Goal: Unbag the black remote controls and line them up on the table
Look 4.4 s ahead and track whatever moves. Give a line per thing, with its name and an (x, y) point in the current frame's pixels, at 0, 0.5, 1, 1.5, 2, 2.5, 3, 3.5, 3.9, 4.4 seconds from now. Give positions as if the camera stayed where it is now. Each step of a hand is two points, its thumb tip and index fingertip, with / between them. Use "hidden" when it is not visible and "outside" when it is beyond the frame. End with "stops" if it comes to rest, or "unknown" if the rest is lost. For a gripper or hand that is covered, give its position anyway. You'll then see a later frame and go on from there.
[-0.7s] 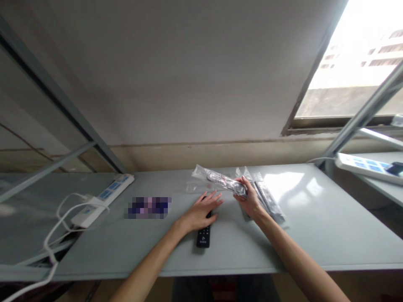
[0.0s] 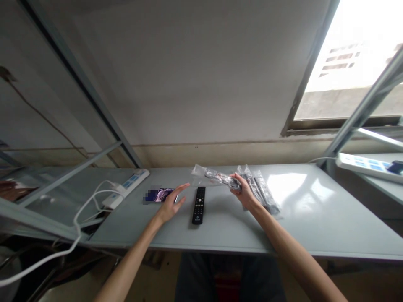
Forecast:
black remote control: (222, 179) (220, 182) (217, 183) (212, 186) (210, 187) (207, 172) (199, 177) (190, 173) stops
clear plastic bag: (217, 176) (217, 183) (216, 184) (205, 181) (200, 185) (196, 175) (192, 162) (212, 175) stops
left hand: (188, 196)/(191, 185) (188, 205)/(192, 199) (187, 202)/(189, 194) (188, 173)/(191, 172) (199, 178)/(197, 171) (195, 178)/(194, 171) (194, 176)/(194, 176) (187, 177)/(190, 171) (187, 176)/(190, 170) (189, 174)/(189, 172)
right hand: (235, 174)/(231, 179) (233, 178)/(229, 182) (228, 178)/(225, 183) (223, 180)/(222, 186) (221, 183)/(221, 187) (219, 168)/(221, 171) (212, 140)/(212, 144) (234, 166)/(239, 161) (227, 174)/(232, 168) (228, 177)/(230, 168)

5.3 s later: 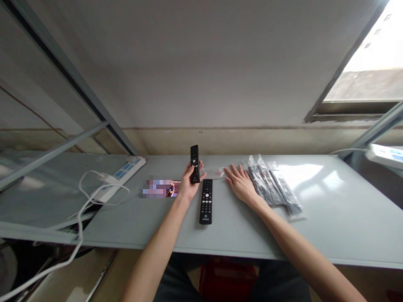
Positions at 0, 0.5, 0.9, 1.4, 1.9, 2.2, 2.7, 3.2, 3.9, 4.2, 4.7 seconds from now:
black remote control: (195, 164) (211, 169) (221, 179) (222, 192) (218, 203) stops
black remote control: (259, 186) (259, 186) (259, 186) (259, 186) (259, 186) (259, 186) (259, 186) (257, 185) (267, 173) (237, 163) (227, 172)
clear plastic bag: (258, 182) (258, 182) (258, 182) (258, 182) (258, 182) (258, 182) (258, 182) (255, 181) (259, 164) (227, 156) (218, 168)
left hand: (195, 166)/(193, 163) (211, 175)/(209, 170) (219, 182)/(219, 178) (209, 175)/(208, 183) (211, 180)/(210, 186) (210, 180)/(208, 185) (214, 181)/(212, 187) (224, 177)/(223, 184) (217, 177)/(217, 183) (216, 174)/(216, 180) (218, 168)/(219, 169)
right hand: (226, 179)/(225, 169) (224, 175)/(219, 169) (226, 172)/(227, 181) (222, 182)/(227, 189) (220, 191)/(226, 200) (226, 193)/(227, 200) (265, 185)/(266, 179) (257, 190)/(261, 183) (257, 185)/(271, 168) (235, 176)/(241, 160) (240, 171)/(236, 172)

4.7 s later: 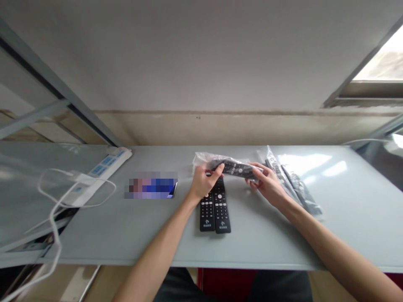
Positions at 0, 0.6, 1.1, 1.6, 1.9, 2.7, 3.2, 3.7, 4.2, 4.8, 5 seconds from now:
black remote control: (233, 169) (243, 154) (232, 167) (198, 151) (202, 152) (200, 151) (233, 169) (244, 196) (236, 202) stops
clear plastic bag: (225, 166) (235, 155) (280, 136) (239, 163) (233, 166) (225, 168) stops
left hand: (224, 165)/(223, 164) (216, 162)/(217, 154) (225, 169)/(226, 164) (201, 153)/(203, 145) (204, 152)/(205, 148) (202, 153)/(200, 151) (235, 179)/(234, 170) (216, 167)/(210, 181) (220, 177)/(210, 183) (220, 175)/(212, 180) (219, 172)/(211, 179)
right hand: (250, 167)/(244, 167) (273, 137)/(283, 157) (319, 104)/(329, 114) (258, 153)/(261, 157) (252, 156)/(254, 157) (235, 174)/(233, 162) (241, 170)/(236, 172) (237, 178)/(244, 187) (232, 185)/(244, 201) (231, 184)/(245, 198) (249, 168)/(254, 185)

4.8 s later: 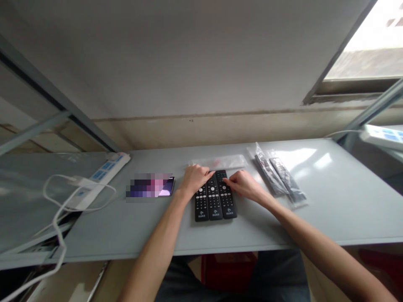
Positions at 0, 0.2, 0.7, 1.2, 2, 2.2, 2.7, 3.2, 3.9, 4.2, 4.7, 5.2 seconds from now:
black remote control: (269, 172) (269, 172) (268, 171) (270, 169) (228, 162) (227, 164) (218, 168) (219, 162) (223, 148) (212, 152) (191, 152) (197, 150)
clear plastic bag: (267, 169) (267, 169) (265, 168) (268, 164) (220, 158) (220, 160) (211, 162) (212, 158) (219, 149) (220, 137) (242, 148) (220, 163)
left hand: (213, 172)/(206, 177) (212, 170)/(206, 176) (213, 169)/(209, 179) (213, 170)/(210, 179) (216, 172)/(214, 167) (215, 172)/(211, 175) (204, 156)/(205, 159) (201, 153)/(203, 156) (206, 159)/(204, 154) (204, 159)/(205, 154) (195, 153)/(196, 151) (197, 153)/(196, 151)
right hand: (224, 179)/(236, 190) (238, 163)/(244, 178) (275, 182)/(277, 178) (266, 177)/(277, 159) (244, 162)/(236, 164) (248, 158)/(236, 164) (234, 168)/(229, 166) (240, 163)/(235, 167) (244, 126)/(243, 136) (243, 96)/(241, 111) (270, 135)/(272, 141) (245, 154)/(249, 148)

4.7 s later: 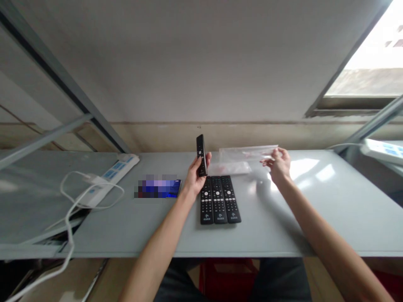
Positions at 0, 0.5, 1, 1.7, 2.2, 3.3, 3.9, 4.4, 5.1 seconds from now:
black remote control: (201, 156) (203, 155) (207, 158) (233, 173) (248, 195) (243, 198) stops
black remote control: (291, 187) (291, 187) (291, 187) (291, 187) (291, 187) (290, 188) (259, 153) (240, 168) (233, 163)
clear plastic bag: (247, 154) (227, 169) stops
clear plastic bag: (290, 187) (290, 187) (290, 187) (290, 187) (290, 187) (286, 183) (252, 148) (235, 165) (228, 162)
left hand: (203, 157)/(204, 155) (205, 157)/(204, 156) (210, 162)/(209, 154) (236, 181)/(233, 178) (230, 182)/(224, 189) (229, 180)/(223, 186) (222, 168)/(222, 157) (217, 162)/(218, 158) (215, 164)/(213, 158)
right hand: (274, 144)/(276, 149) (250, 161)/(254, 155) (244, 168)/(238, 157) (238, 168)/(240, 180) (242, 183)/(250, 190) (291, 197)/(296, 187) (266, 163)/(263, 157) (252, 170)/(246, 169) (255, 162)/(249, 170)

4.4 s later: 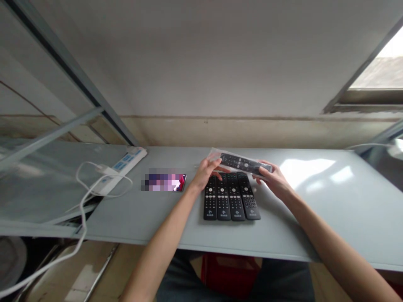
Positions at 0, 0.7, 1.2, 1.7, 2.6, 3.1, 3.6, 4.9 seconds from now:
black remote control: (246, 165) (240, 160) (240, 149) (225, 154) (211, 153) (208, 150) (207, 151) (247, 172)
clear plastic bag: (241, 162) (234, 159) (232, 152) (282, 133) (242, 163) (240, 162) (230, 165) (230, 165)
left hand: (223, 159)/(224, 154) (220, 160)/(218, 153) (219, 160)/(220, 154) (220, 161)/(223, 158) (213, 156)/(213, 153) (211, 153)/(212, 149) (209, 154)/(209, 151) (244, 182)/(237, 187)
right hand: (259, 168)/(252, 167) (262, 160)/(255, 167) (261, 133)/(256, 142) (308, 132)/(295, 133) (260, 158)/(267, 148) (260, 160)/(263, 154) (257, 160)/(256, 154) (249, 169)/(245, 174)

